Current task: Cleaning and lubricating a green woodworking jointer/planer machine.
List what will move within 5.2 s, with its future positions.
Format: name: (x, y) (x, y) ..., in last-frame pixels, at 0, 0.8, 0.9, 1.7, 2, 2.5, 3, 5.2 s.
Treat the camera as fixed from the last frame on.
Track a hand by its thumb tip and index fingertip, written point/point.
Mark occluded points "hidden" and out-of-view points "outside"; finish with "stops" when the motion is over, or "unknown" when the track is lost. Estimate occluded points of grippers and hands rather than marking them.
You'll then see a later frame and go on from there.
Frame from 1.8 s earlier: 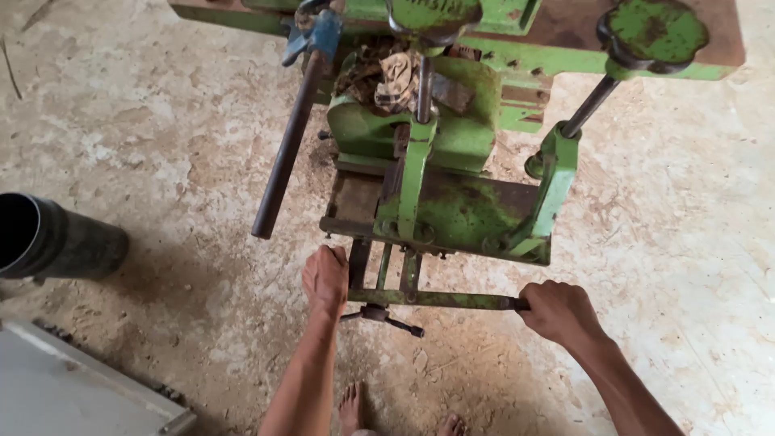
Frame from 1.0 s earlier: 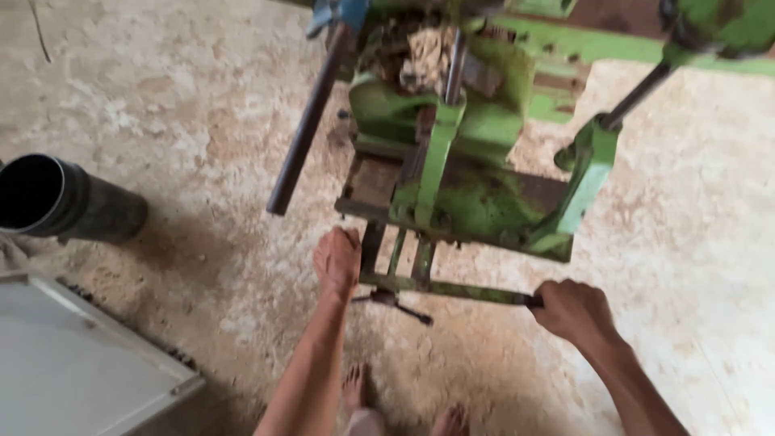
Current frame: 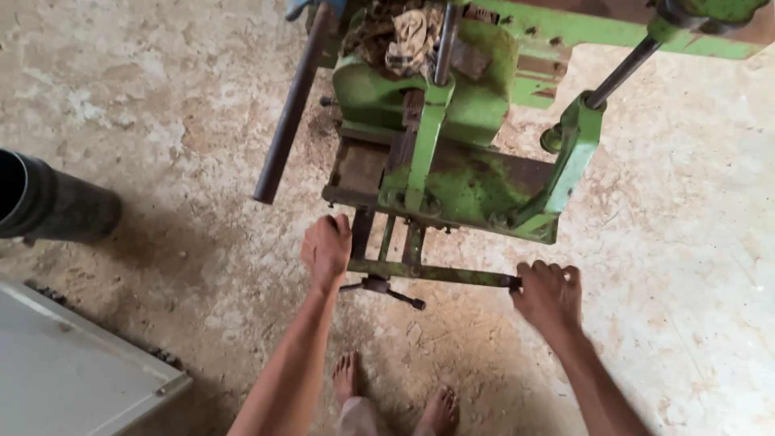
green lever bar with dark grip: (458, 275) (465, 241) stops
small dark metal crank handle: (378, 286) (391, 290) (373, 287) hidden hidden (391, 306) (375, 289) (387, 260)
left hand: (339, 216)/(336, 237) (301, 276)/(307, 266) (311, 283)/(313, 285) (426, 289)/(431, 267) (398, 272)/(418, 248) (330, 270)/(331, 260) (369, 296)/(378, 287) (474, 37)/outside
right hand: (518, 291)/(523, 279) (431, 303)/(432, 315) (388, 309)/(393, 303) (361, 322)/(344, 339) (364, 300)/(353, 315) (405, 295)/(392, 307) (385, 294)/(389, 305) unknown

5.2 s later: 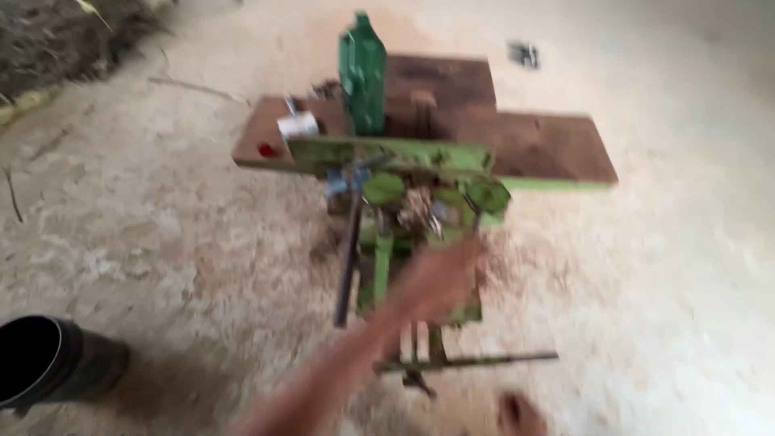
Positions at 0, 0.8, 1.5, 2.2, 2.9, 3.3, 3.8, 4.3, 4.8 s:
green sliding table with clamp arms: (418, 297) (391, 309) (396, 305) (393, 314) (392, 312) (395, 314) (380, 314) (383, 313) (397, 316)
left hand: (468, 289)/(487, 269) (497, 229)/(482, 205) (503, 233)/(517, 202) (496, 229)/(515, 213) (530, 205)/(526, 183) (514, 228)/(516, 221) (519, 187)/(501, 189) (518, 188)/(498, 183) (523, 214)/(530, 200)

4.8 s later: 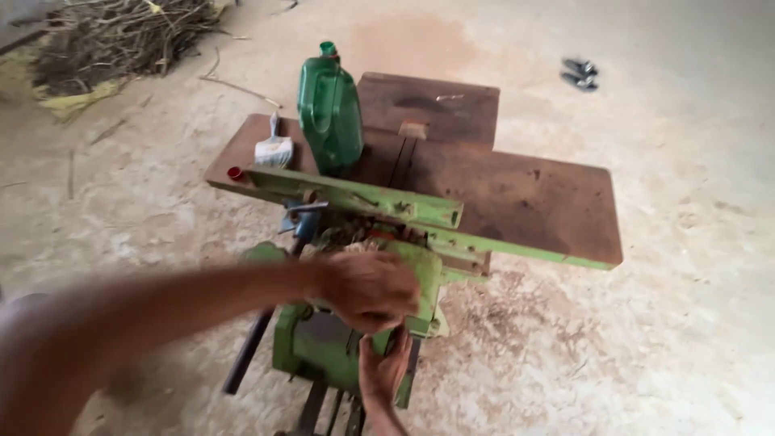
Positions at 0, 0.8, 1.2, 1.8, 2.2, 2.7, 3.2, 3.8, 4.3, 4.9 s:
green sliding table with clamp arms: (341, 351) (332, 363) (336, 357) stops
green lettered clamp knob: (263, 254) (263, 254) (263, 254) (263, 254) (263, 254) (263, 254) (263, 254) (251, 271) (259, 262) (259, 271)
green scalloped clamp knob: (383, 294) (371, 309) (381, 291) (384, 292) (378, 295) (385, 298) (373, 294) stops
left hand: (392, 322)/(414, 301) (390, 336)/(411, 315) (398, 315)/(405, 289) (388, 334)/(393, 265) (375, 339)/(421, 300) (358, 348)/(401, 307) (340, 298)/(346, 246) (244, 298)/(290, 266) (264, 279)/(260, 236) (291, 268)/(259, 239)

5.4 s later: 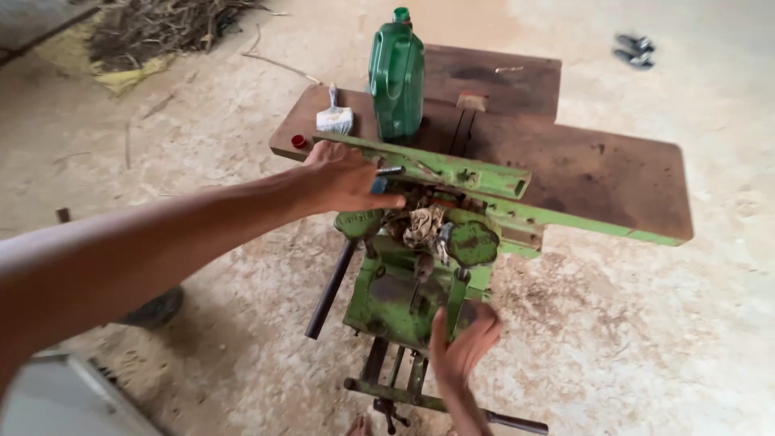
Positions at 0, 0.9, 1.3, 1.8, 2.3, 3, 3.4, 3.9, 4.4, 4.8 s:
green lettered clamp knob: (360, 219) (382, 211) (368, 211) (370, 207) (378, 204) (386, 209) (376, 210) (385, 210) stops
green scalloped clamp knob: (472, 243) (472, 243) (472, 243) (472, 243) (472, 243) (472, 243) (474, 238) (476, 232) (479, 225) (486, 229)
left hand: (396, 211)/(364, 182) (303, 235)/(295, 229) (289, 241)/(281, 239) (279, 257)/(276, 251) (280, 271)/(275, 267) (281, 277)/(273, 275) (272, 286)/(265, 285) (278, 294)/(272, 289) (297, 295)/(287, 295) (295, 302)/(286, 303)
right hand: (440, 305)/(473, 295) (388, 199)/(413, 192) (384, 209)/(348, 197) (350, 169)/(385, 168) (347, 187)/(405, 198) (390, 231)/(343, 199) (343, 197)/(386, 184) (364, 182)/(408, 204) (460, 239)/(501, 220) (496, 255)/(471, 227)

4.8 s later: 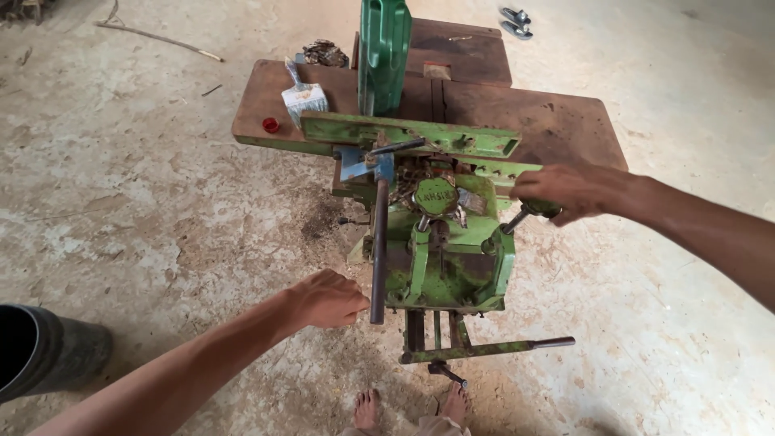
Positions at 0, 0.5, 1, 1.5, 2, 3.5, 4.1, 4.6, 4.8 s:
green lettered clamp knob: (435, 197) (435, 197) (435, 197) (435, 197) (438, 192) (449, 190) stops
left hand: (347, 307)/(338, 310) (375, 306)/(379, 294) (393, 310)/(389, 304) (417, 228)/(411, 231) (471, 213)/(463, 176) (478, 190)/(454, 200) (474, 190)/(454, 199) stops
right hand: (545, 221)/(517, 200) (554, 217)/(503, 194) (543, 227)/(525, 188) (544, 236)/(509, 186) (564, 227)/(514, 183) (548, 208)/(528, 169) (561, 188)/(511, 208) (565, 217)/(513, 194) (562, 194)/(514, 197)

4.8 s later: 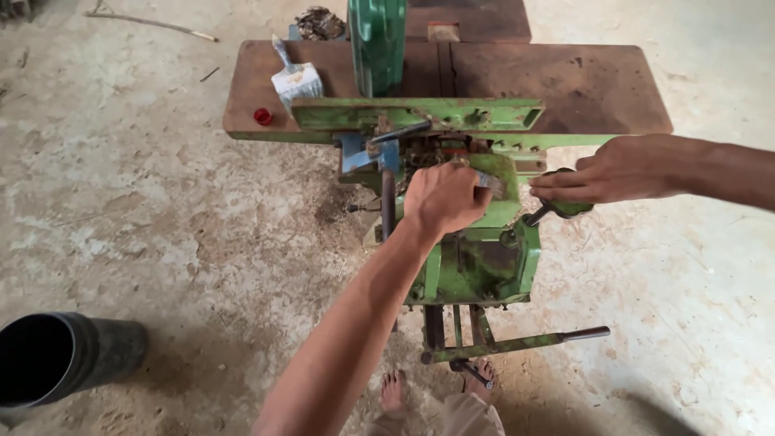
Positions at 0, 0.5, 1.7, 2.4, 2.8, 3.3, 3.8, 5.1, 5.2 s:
green lettered clamp knob: (453, 193) (449, 188) (448, 186) (452, 184) (446, 179) (447, 182) (453, 176) (448, 197) (448, 197)
left hand: (483, 189)/(464, 199) (477, 187)/(460, 202) (476, 183)/(459, 198) (483, 180)/(466, 189) (477, 179)/(469, 183) (476, 181)/(464, 186) (488, 179)/(467, 190) (557, 189)/(542, 176) (575, 178)/(558, 167)
right hand: (594, 183)/(535, 190) (593, 217)/(521, 189) (598, 171)/(540, 195) (585, 205)/(533, 183) (587, 200)/(538, 171) (563, 160)/(594, 168) (574, 180)/(584, 171) (558, 215)/(558, 184) (557, 221)/(559, 188)

